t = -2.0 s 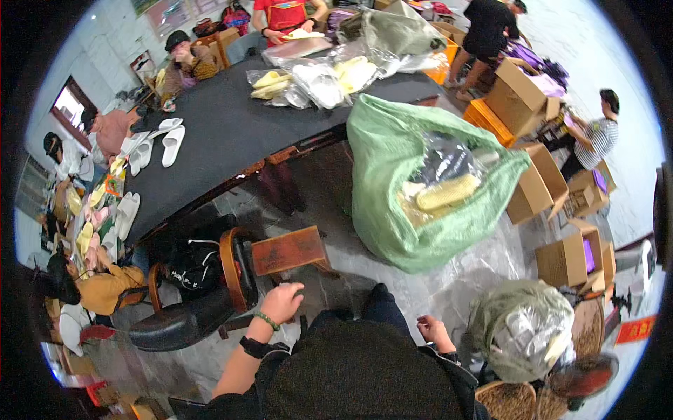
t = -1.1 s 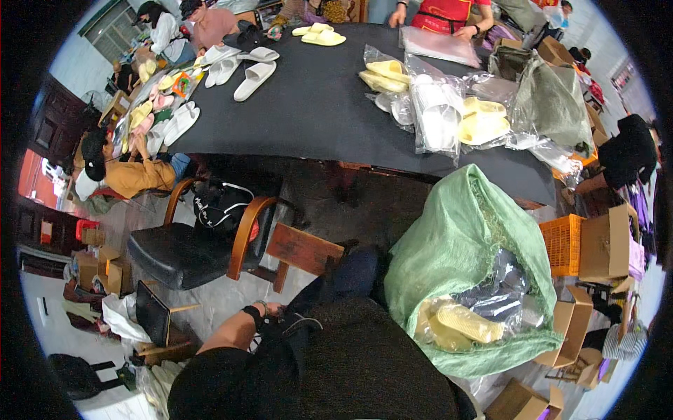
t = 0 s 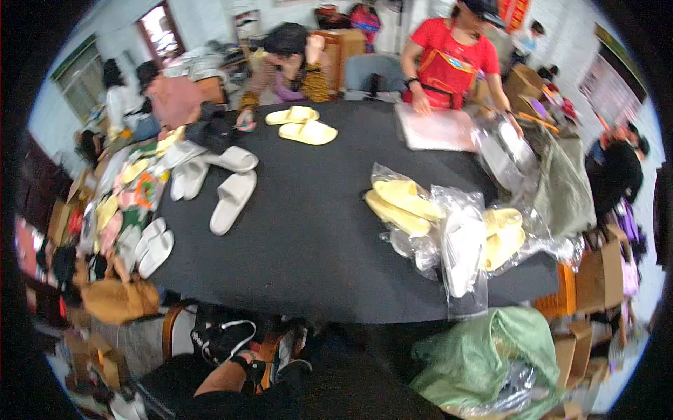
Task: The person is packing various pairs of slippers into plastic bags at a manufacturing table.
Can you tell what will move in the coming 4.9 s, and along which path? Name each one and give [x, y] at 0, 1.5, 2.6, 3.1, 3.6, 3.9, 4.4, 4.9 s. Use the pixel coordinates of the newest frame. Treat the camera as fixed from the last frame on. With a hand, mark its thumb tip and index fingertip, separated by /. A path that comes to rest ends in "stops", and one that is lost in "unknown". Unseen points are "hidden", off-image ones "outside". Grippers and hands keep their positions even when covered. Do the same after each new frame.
pair of light grey slippers: [461, 247] [444, 231] [329, 254] [329, 254] [329, 254] [329, 254] [331, 253] [305, 251]
clear plastic bag: [461, 252] [443, 227] [340, 258] [340, 258] [340, 258] [340, 258] [334, 256] [308, 251]
white slipper: [232, 202] [232, 202] [232, 202] [227, 201] [146, 205] [159, 251] [164, 245] [164, 245]
left hand: [266, 351]/[263, 346] [310, 284]/[313, 276] [252, 212]/[255, 212] [236, 196]/[236, 196] [176, 208]/[173, 207] [172, 235]/[169, 236] [281, 244]/[277, 246] [246, 233]/[251, 242]
right hand: [413, 384]/[414, 379] [465, 218]/[462, 212] [397, 288]/[402, 276] [397, 307]/[399, 296] [409, 309]/[412, 302] [391, 303]/[398, 292] [384, 287]/[396, 278] [376, 257]/[379, 260]

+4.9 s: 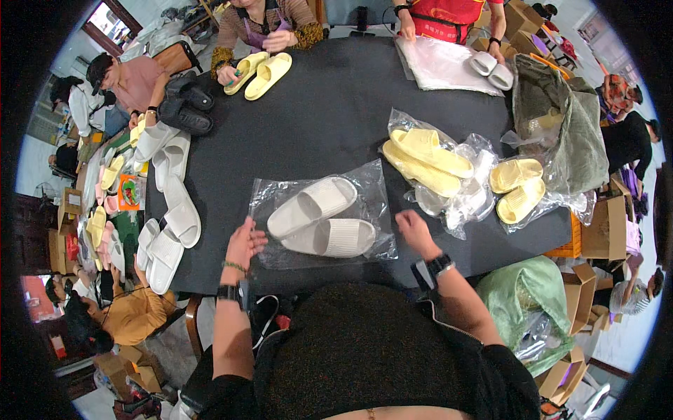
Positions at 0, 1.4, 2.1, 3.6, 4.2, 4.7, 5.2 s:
pair of light grey slippers: [321, 218] [321, 218] [324, 220] [288, 203] [324, 221] [255, 126] [268, 116]
left hand: [249, 219]/[256, 225] [250, 251]/[258, 251] [294, 244]/[303, 213] [276, 216]/[277, 208] [320, 225]/[321, 221] [246, 139]/[246, 126] [321, 243]/[321, 222]
right hand: [397, 217]/[400, 218] [374, 258]/[378, 204] [385, 254]/[375, 201] unknown

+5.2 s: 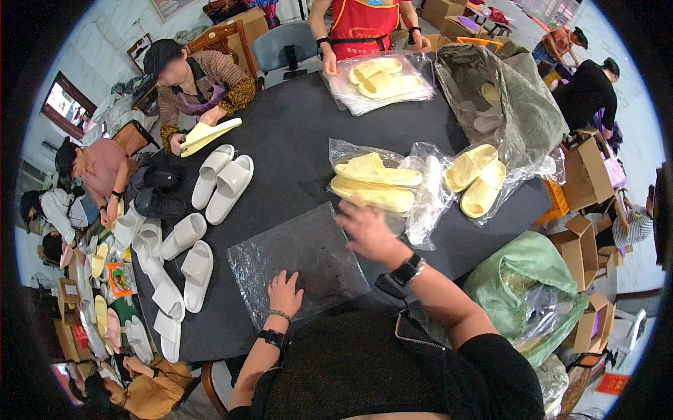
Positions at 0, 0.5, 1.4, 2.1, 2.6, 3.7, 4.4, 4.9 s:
pair of yellow slippers: [375, 182] [368, 184] [284, 268] [294, 282] [290, 278] [299, 293] [280, 278] [156, 306]
clear plastic bag: [373, 178] [364, 177] [287, 272] [300, 278] [290, 278] [290, 292] [291, 269] [289, 271]
left hand: [301, 290]/[296, 271] [304, 291]/[297, 275] [219, 272]/[252, 248] [243, 305]/[259, 318] [257, 327]/[263, 329] [284, 306]/[282, 279] [267, 293]/[275, 271] [159, 321]/[134, 314]
right hand: [360, 249]/[344, 216] [408, 183]/[409, 184] [330, 246]/[320, 246] [328, 214]/[339, 200] [324, 233]/[329, 228] [320, 235]/[326, 240] [351, 279]/[327, 237] [350, 282]/[329, 235]

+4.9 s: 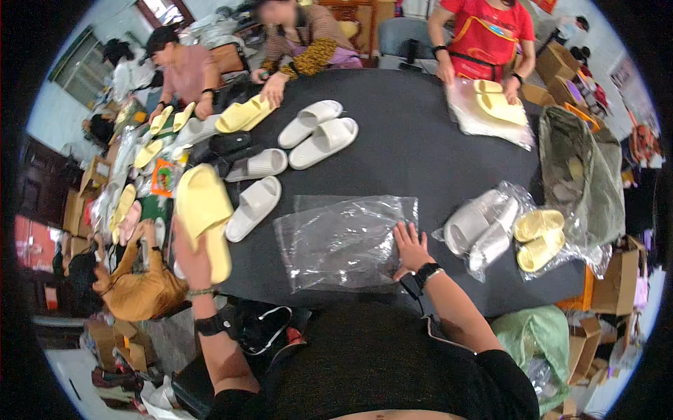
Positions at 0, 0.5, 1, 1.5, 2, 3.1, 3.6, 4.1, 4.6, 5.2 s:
pair of yellow slippers: [204, 218] [333, 143] [380, 151] stops
left hand: [199, 235]/[177, 216] [324, 140]/[309, 130] [357, 276]/[361, 251] [338, 279]/[339, 238] [323, 280]/[324, 235] [350, 290]/[355, 246] [307, 284]/[292, 252] [322, 295]/[321, 272] [345, 283]/[347, 254] [340, 273]/[326, 249]
right hand: [396, 279]/[398, 227] [396, 273]/[396, 230] [396, 279]/[399, 229] [386, 260]/[386, 216] [403, 276]/[393, 234] [391, 267]/[391, 215] [394, 290]/[390, 242] [400, 291]/[397, 240] [396, 253]/[397, 208] [404, 249]/[427, 214]

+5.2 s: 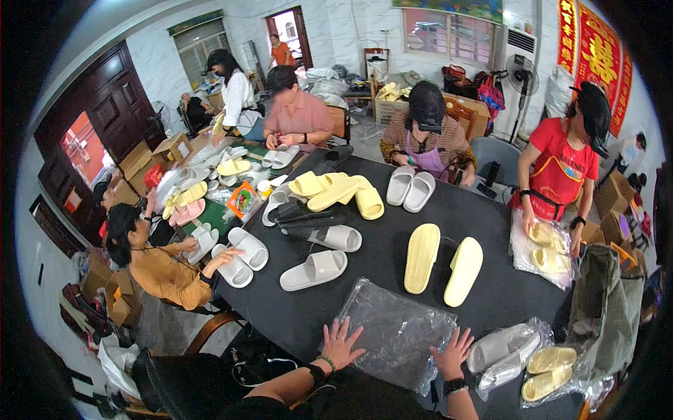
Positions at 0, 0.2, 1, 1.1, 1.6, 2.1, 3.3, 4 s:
pair of light grey slippers: [504, 355] [504, 355] [504, 355] [504, 355] [504, 355] [514, 351] [376, 334] [391, 335]
clear plastic bag: [505, 355] [505, 355] [505, 355] [505, 355] [505, 355] [516, 352] [372, 336] [394, 339]
left hand: [365, 354]/[362, 329] [363, 353]/[364, 328] [331, 346]/[320, 345] [330, 348]/[322, 348] [350, 354]/[357, 337] [354, 363]/[365, 348] [333, 318]/[334, 321] [373, 334]/[381, 319]
right hand: [428, 353]/[459, 329] [408, 383]/[430, 348] unknown

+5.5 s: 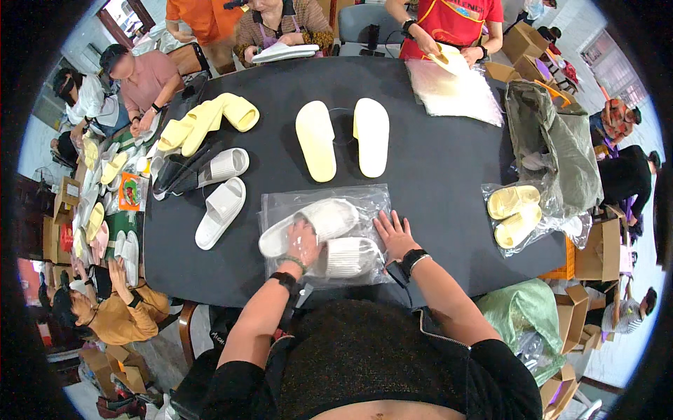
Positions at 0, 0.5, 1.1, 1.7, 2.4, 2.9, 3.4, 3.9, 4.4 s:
pair of light grey slippers: [321, 238] [209, 251] [325, 247] [304, 220] [302, 109] stops
yellow slipper: hidden hidden [211, 196] [211, 196] [211, 196] [209, 196] [132, 186] [139, 254] [139, 254]
yellow slipper: hidden hidden [215, 142] [215, 142] [215, 142] [215, 142] [170, 173] [93, 228] [93, 228]
light grey slipper: [220, 213] [220, 213] [220, 213] [220, 213] [220, 213] [220, 213] [220, 213] [174, 214] [152, 255]
left hand: [321, 246]/[314, 234] [204, 256]/[192, 259] [324, 253]/[315, 249] [303, 225]/[296, 219] [307, 236]/[287, 217] [243, 188]/[231, 186] [154, 178]/[156, 180] [213, 211]/[197, 202] [193, 243]/[181, 249]
right hand: [392, 257]/[377, 221] [388, 262]/[376, 217] [385, 251]/[383, 200] [384, 282]/[382, 227] stops

